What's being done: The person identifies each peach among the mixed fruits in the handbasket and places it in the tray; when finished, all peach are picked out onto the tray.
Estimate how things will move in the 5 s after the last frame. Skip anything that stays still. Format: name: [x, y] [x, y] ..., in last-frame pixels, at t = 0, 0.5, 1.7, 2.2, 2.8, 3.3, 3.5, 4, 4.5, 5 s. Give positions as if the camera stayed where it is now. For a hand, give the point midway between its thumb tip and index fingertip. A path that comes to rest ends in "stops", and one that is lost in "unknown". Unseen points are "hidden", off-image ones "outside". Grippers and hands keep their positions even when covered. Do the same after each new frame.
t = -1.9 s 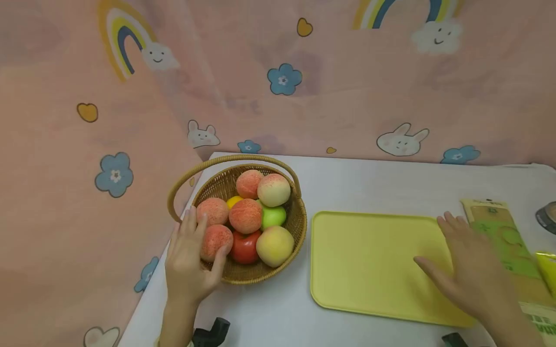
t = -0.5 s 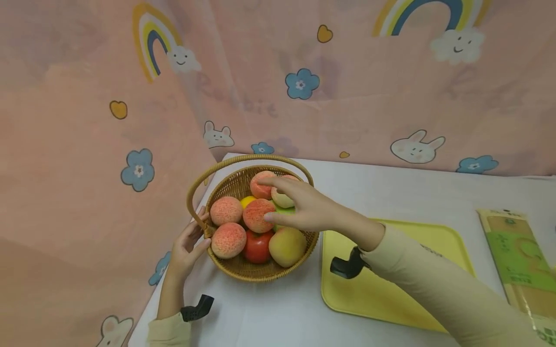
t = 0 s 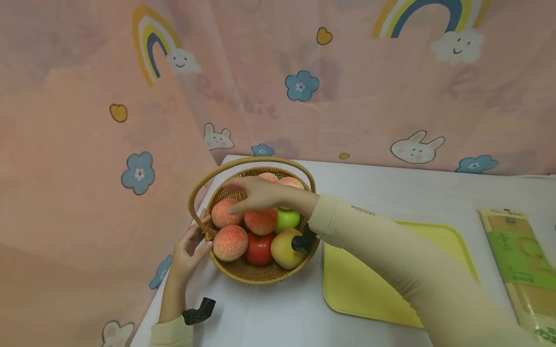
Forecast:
pink speckled peach: [227, 213] [227, 213] [226, 203] [241, 204] [315, 216] [357, 221] [354, 227] [349, 228] stops
right hand: [234, 199] [234, 201] [234, 200] [250, 200] [325, 212] [367, 218] [364, 223] [358, 226] stops

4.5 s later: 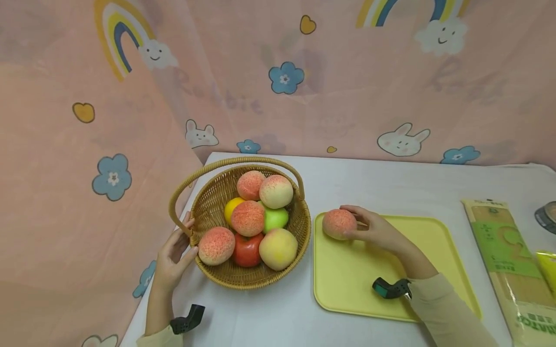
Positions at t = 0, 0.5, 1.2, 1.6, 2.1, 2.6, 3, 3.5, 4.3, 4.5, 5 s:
red-orange speckled peach: [248, 218] [248, 218] [248, 218] [248, 218] [248, 218] [248, 218] [247, 219] [249, 219] [240, 215] [254, 214] [321, 219]
right hand: [349, 219] [348, 219] [353, 205] [332, 207] [285, 202] [252, 205] [242, 211] [247, 217] [239, 215] [254, 213] [326, 217]

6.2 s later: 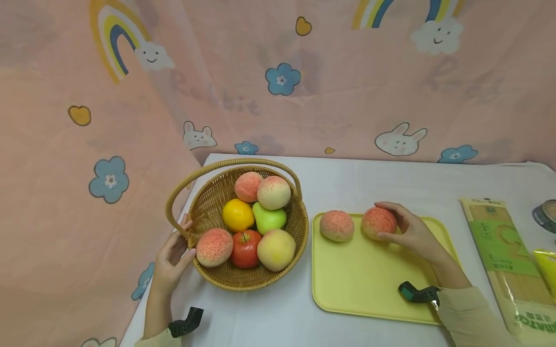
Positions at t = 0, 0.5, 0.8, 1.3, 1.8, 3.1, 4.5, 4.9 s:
right hand: [383, 219] [387, 222] [388, 225] [388, 226] [394, 217] [270, 203] [238, 181] [241, 182]

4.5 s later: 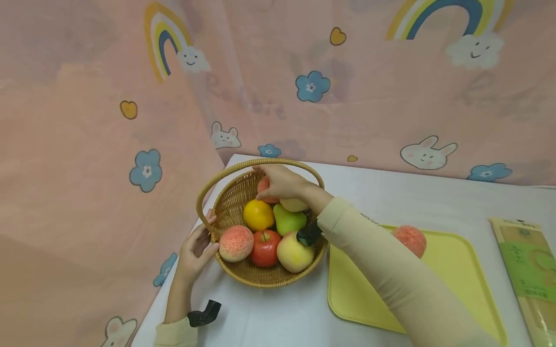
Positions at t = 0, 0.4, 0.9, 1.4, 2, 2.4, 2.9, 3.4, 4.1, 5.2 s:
oblong pink peach: [268, 189] [267, 188] [264, 190] [265, 189] [261, 189] [262, 190] [260, 190] [259, 188] [247, 191] [419, 227]
right hand: [261, 181] [264, 183] [266, 184] [267, 184] [264, 186] [266, 186] [267, 187] [266, 186] [256, 189] [432, 228]

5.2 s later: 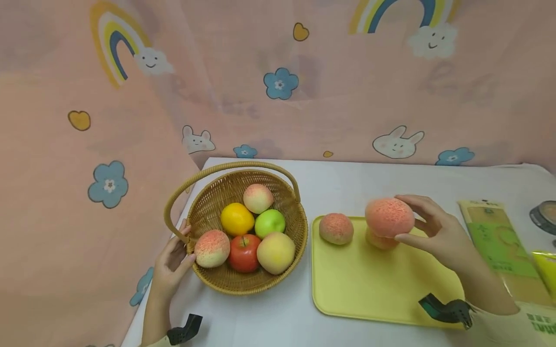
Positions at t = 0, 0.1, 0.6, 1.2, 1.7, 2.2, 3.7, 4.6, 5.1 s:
oblong pink peach: [389, 218] [405, 219] [430, 233] stops
right hand: [403, 216] [418, 219] [442, 230] [442, 233] [447, 224] [388, 228] [219, 225] [225, 239] [225, 244]

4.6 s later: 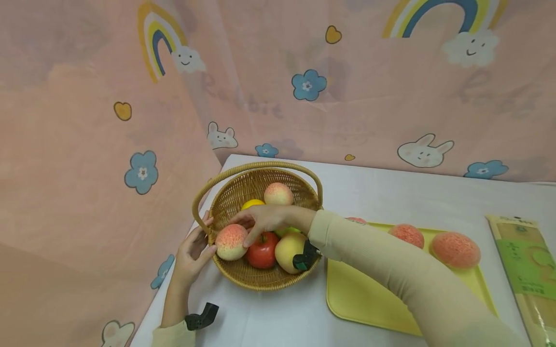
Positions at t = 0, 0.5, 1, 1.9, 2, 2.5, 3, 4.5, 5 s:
pink and cream peach: [232, 242] [233, 243] [232, 242] [237, 232] [240, 233] [293, 236] [352, 249] [358, 287] [358, 286]
right hand: [244, 233] [244, 238] [241, 237] [248, 228] [250, 229] [300, 230] [359, 244] [368, 275] [360, 243]

